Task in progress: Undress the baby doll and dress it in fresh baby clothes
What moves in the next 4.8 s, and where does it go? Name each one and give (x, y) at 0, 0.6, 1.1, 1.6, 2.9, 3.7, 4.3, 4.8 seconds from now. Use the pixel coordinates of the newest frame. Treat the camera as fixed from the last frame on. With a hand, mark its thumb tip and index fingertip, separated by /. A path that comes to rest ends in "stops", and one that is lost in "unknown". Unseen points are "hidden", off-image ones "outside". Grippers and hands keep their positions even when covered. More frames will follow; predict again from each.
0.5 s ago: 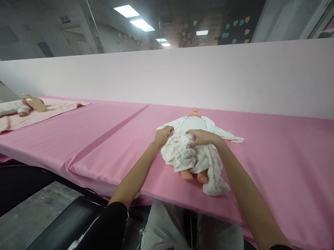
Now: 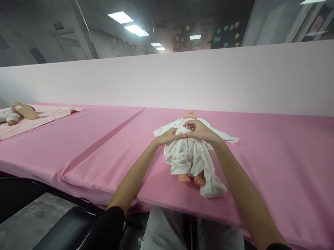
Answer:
white patterned baby pants: (190, 155) (192, 149) (193, 151) (189, 154) (190, 149) (186, 145) (183, 146) (185, 143)
left hand: (187, 136)/(184, 139) (187, 132)/(184, 128) (179, 131)/(179, 130) (189, 126)/(191, 124) (191, 133)/(191, 130) (187, 129)/(191, 123) (185, 127)/(188, 125) (186, 123)/(188, 119)
right hand: (184, 136)/(183, 131) (188, 128)/(190, 136) (192, 119)/(193, 123) (186, 123)/(187, 126) (188, 126)/(185, 123) (187, 125)/(184, 122) (185, 131)/(186, 129) (186, 125)/(183, 125)

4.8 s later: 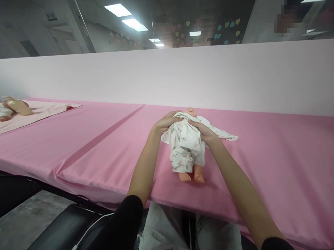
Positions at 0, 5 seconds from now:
right hand: (186, 122)/(182, 123) (201, 123)/(197, 125)

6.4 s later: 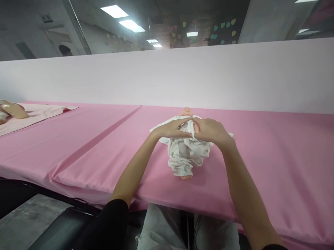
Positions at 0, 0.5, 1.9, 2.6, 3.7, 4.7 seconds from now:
white patterned baby pants: (186, 148) (189, 151) (184, 157) (187, 152) (187, 150) (189, 147)
left hand: (192, 135)/(195, 121) (193, 138)/(194, 137) (199, 152)/(202, 149) (183, 133)/(185, 131) (181, 137)/(182, 140) (179, 125)/(177, 127)
right hand: (197, 130)/(194, 127) (209, 136)/(215, 133) (207, 147)/(210, 145) (199, 156)/(208, 166) (193, 134)/(198, 135) (197, 127)/(200, 130)

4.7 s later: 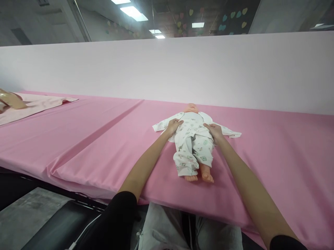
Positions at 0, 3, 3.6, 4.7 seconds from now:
white patterned baby pants: (194, 145) (201, 139) (202, 142) (199, 134)
left hand: (184, 122)/(182, 124) (185, 127)/(185, 127) (186, 122)/(185, 123) (182, 117)/(182, 117)
right hand: (203, 125)/(207, 128) (211, 128)/(210, 128) (211, 125)/(212, 127) (210, 120)/(210, 119)

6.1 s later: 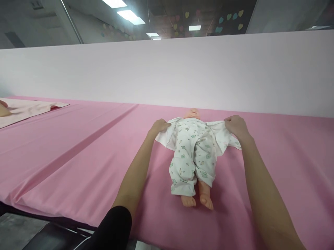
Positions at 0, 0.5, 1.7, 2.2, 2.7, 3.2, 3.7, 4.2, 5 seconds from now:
white patterned baby shirt: (209, 130) (207, 130) (189, 137) (191, 137) stops
left hand: (171, 125)/(166, 129) (176, 131)/(171, 132) (199, 112)/(199, 114) (189, 119)/(186, 125) (185, 116)/(188, 109) (191, 119)/(192, 122) (194, 120)/(195, 120) (194, 122)/(194, 121) (192, 121)/(193, 119)
right hand: (229, 126)/(223, 124) (224, 129)/(217, 128) (197, 121)/(196, 122) (202, 124)/(197, 122) (204, 120)/(200, 118) (198, 123)/(195, 119) (197, 120)/(196, 117) (198, 121)/(196, 117) (195, 124)/(194, 119)

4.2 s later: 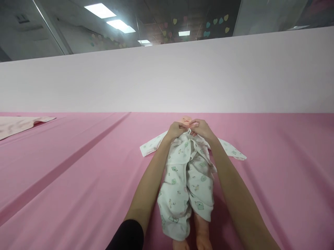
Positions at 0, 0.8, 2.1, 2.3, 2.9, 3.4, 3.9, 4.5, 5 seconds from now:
left hand: (188, 130)/(188, 129) (185, 129)/(187, 127) (187, 132)/(181, 132) (188, 133)/(186, 136) (185, 134)/(188, 132) (187, 134)/(189, 136) (186, 134)/(189, 133) stops
right hand: (192, 130)/(189, 125) (188, 133)/(188, 127) (198, 139)/(191, 135) (200, 134)/(194, 131) (193, 135)/(193, 134) (194, 134)/(195, 135) (193, 136)/(191, 136) (192, 137)/(193, 137) (194, 137)/(197, 138)

